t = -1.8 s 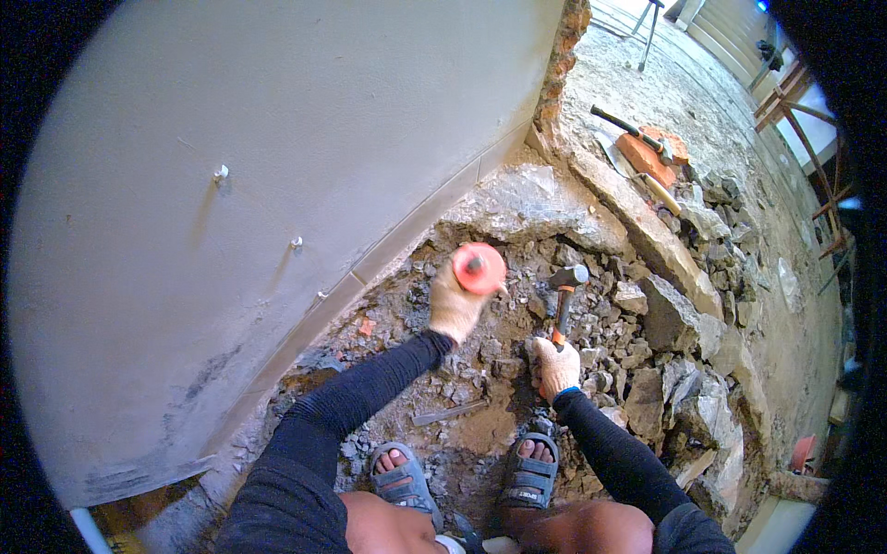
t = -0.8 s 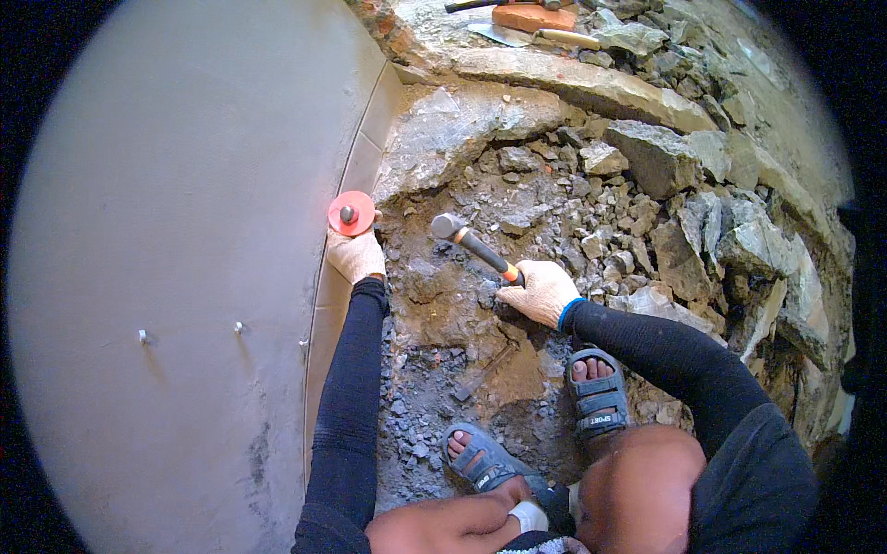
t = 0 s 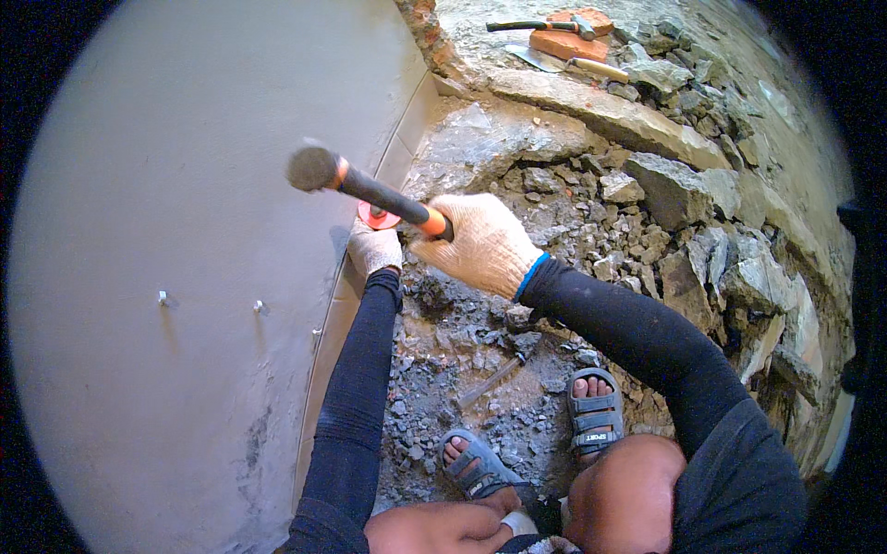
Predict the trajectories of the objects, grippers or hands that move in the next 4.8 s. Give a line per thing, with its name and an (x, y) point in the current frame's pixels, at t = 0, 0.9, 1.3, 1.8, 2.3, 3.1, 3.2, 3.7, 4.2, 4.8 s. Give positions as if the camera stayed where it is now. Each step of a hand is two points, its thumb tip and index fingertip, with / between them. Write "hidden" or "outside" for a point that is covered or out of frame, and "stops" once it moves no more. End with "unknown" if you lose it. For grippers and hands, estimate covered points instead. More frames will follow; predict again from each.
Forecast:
chisel with red hand guard: (378, 216) (385, 209) (386, 205) (389, 203) (434, 232) (462, 264) (482, 266) (479, 249) (408, 249) (402, 152)
club hammer with black and orange handle: (374, 194) (416, 222) (390, 164) (386, 177) (463, 235) (524, 290) (527, 290) (526, 292) stops
left hand: (390, 209)/(375, 205) (386, 211)/(377, 214) (388, 202)/(381, 196) (399, 201)/(385, 193) (437, 227)/(424, 221) (463, 261)/(446, 245) (480, 264)/(467, 244) (483, 256)/(469, 237) (423, 246)/(419, 244) (431, 152)/(419, 145)
right hand: (422, 245)/(432, 233) (443, 258)/(458, 253) (405, 230)/(418, 218) (417, 247)/(437, 233) (480, 293)/(496, 292) (530, 339)/(542, 341) (530, 340)/(543, 342) (529, 342)/(543, 343) (526, 337)/(539, 339) (526, 344)/(538, 349)

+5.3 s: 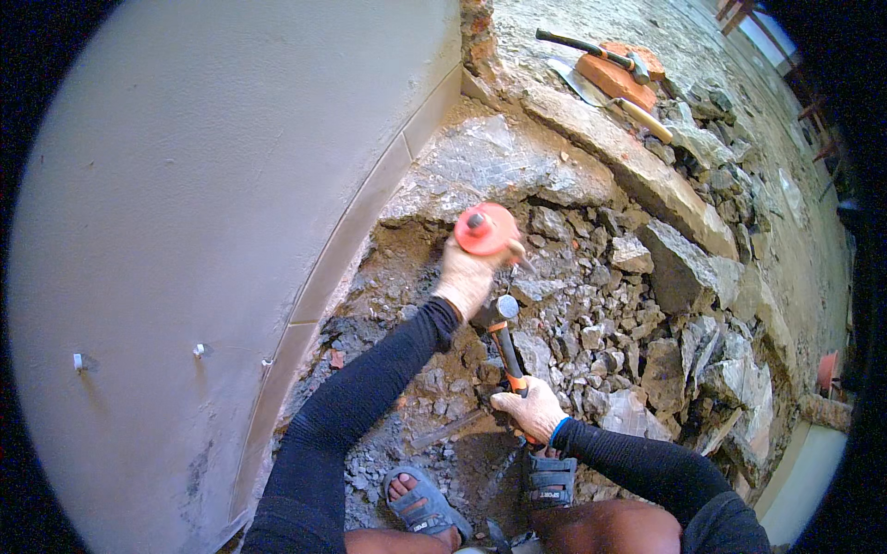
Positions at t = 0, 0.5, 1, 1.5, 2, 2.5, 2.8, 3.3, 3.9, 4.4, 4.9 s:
chisel with red hand guard: (485, 230) (435, 152) (435, 152) (451, 145) (460, 148) (452, 143) (449, 139) (450, 141) (435, 137) (446, 138) (449, 139)
club hammer with black and orange handle: (504, 346) (508, 346) (507, 345) (746, 75) (598, 141) (518, 160) hidden (545, 120) (514, 163) hidden (700, 5)
left hand: (507, 238)/(498, 217) (462, 171)/(436, 140) (465, 169)/(437, 141) (482, 165)/(455, 132) (461, 139)/(468, 128) (484, 156)/(460, 127) (482, 161)/(453, 130) (479, 160)/(454, 133) (481, 148)/(457, 123) (487, 160)/(458, 133) (491, 160)/(462, 130)
right hand: (495, 399)/(508, 402) (494, 399)/(506, 401) (497, 397)/(509, 401) (589, 152)/(606, 172) (553, 233)/(570, 240) (508, 235)/(531, 239) (682, 65)/(679, 89) (538, 209)/(556, 210) (526, 245)/(543, 242) unknown

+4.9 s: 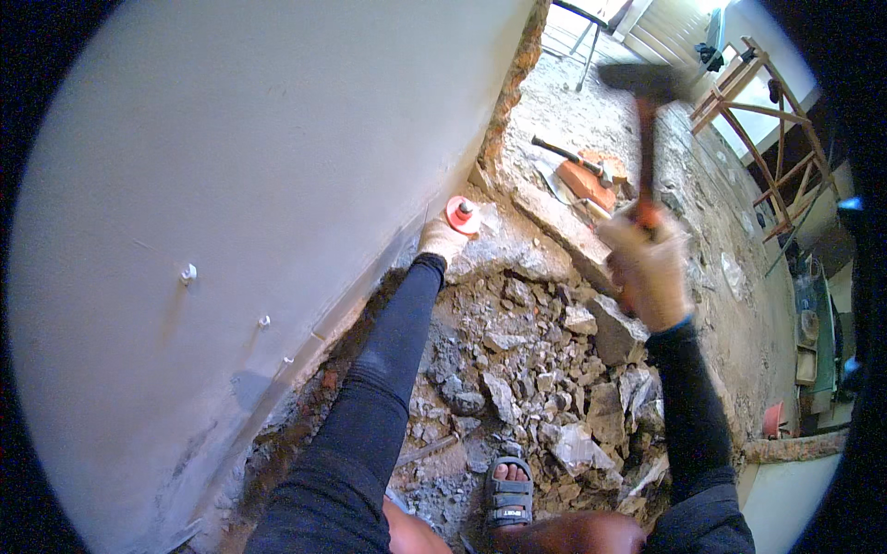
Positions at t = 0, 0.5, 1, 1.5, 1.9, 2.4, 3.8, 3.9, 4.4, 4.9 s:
club hammer with black and orange handle: (647, 152) (515, 247) (766, 105) (675, 94) (507, 250) (547, 437) (728, 262) (705, 204) (538, 272) (520, 308)
plain steel chisel: (427, 450) (427, 450) (427, 450) (427, 450) (427, 450) (427, 450) (427, 450) (375, 466) (430, 405) (441, 386)
left hand: (481, 238)/(461, 209) (469, 221)/(468, 207) (480, 236)/(464, 216) (478, 231)/(465, 215) (475, 237)/(465, 223) (452, 354)/(437, 335) (369, 477)/(364, 465) (372, 479)/(364, 463) (411, 433)/(406, 414) (446, 282)/(419, 257)
right hand: (603, 227)/(614, 236) (513, 306)/(527, 305) (668, 92)/(669, 105) (628, 175)/(635, 180) (504, 299)/(519, 303) (553, 495)/(558, 495) (651, 306)/(644, 322) (627, 242)/(621, 259) (523, 313)/(530, 320) (517, 334)/(522, 343)

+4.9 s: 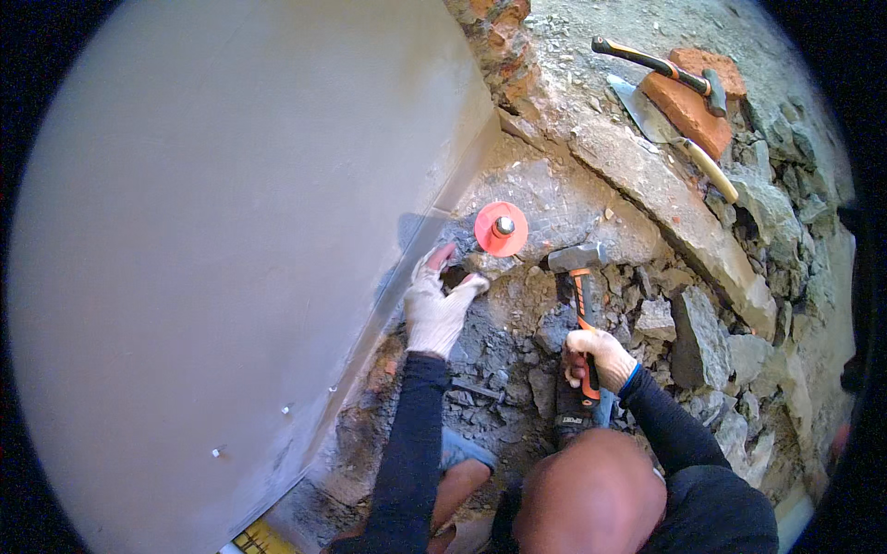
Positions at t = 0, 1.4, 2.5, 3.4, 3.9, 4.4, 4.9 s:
chisel with red hand guard: (500, 229) (476, 225) (485, 219) (484, 232) (542, 334) (494, 333) (419, 291)
club hammer with black and orange handle: (582, 301) (518, 213) (644, 124) (557, 232) (605, 260) (602, 263) (588, 266)
left hand: (482, 284)/(451, 251) (489, 223)/(479, 202) (499, 218)/(487, 199) (510, 223)/(498, 206) (564, 325)/(552, 312) (520, 306)/(506, 300) (444, 278)/(424, 267)
right hand: (571, 338)/(577, 347) (512, 253)/(542, 246) (543, 191)/(564, 194) (550, 277)/(564, 269) (594, 292)/(609, 288) (586, 295)/(601, 294) (574, 295)/(588, 297)

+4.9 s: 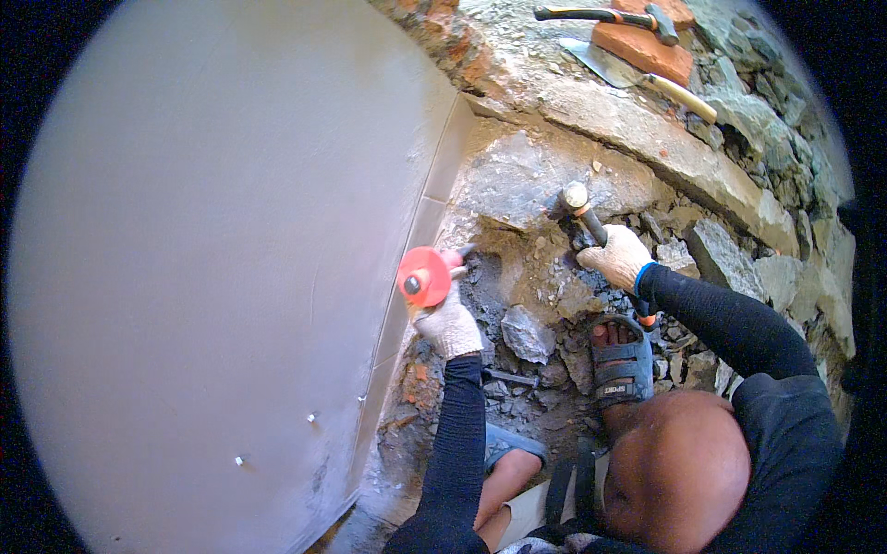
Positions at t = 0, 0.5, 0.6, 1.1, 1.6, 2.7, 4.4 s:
chisel with red hand guard: (424, 277) (413, 264) (417, 260) (436, 249) (439, 246) (463, 239) (445, 224)
club hammer with black and orange handle: (592, 226) (590, 226) (589, 224) (557, 273) (481, 300) (515, 262) (491, 229)
left hand: (452, 267)/(430, 261) (424, 253)/(399, 252) (417, 255)/(398, 252) (440, 246)/(411, 245) (447, 250)/(425, 247) (467, 240)/(444, 237) (448, 226)/(425, 224)
right hand: (585, 258)/(601, 258) (584, 258)/(599, 259) (586, 256)/(600, 258) (555, 302)/(562, 294) (494, 306)/(500, 293) (520, 294)/(527, 278) (503, 263)/(517, 249)

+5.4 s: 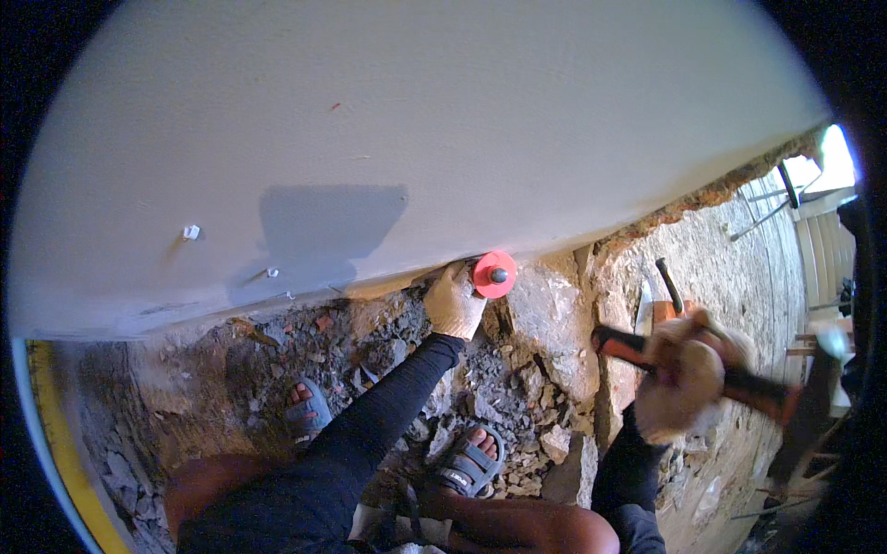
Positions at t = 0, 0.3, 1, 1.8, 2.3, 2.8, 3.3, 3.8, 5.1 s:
club hammer with black and orange handle: (748, 388) (527, 339) (530, 345) (634, 343) (545, 343) (535, 328) (724, 447) (658, 357) (607, 340)
right hand: (665, 344)/(675, 332) (494, 365)/(507, 368) (504, 367)/(518, 369) (572, 359)/(586, 354) (512, 367)/(526, 369) (516, 349)/(530, 353) (638, 349)/(644, 336) (585, 359)/(609, 349) (547, 367)/(562, 357)

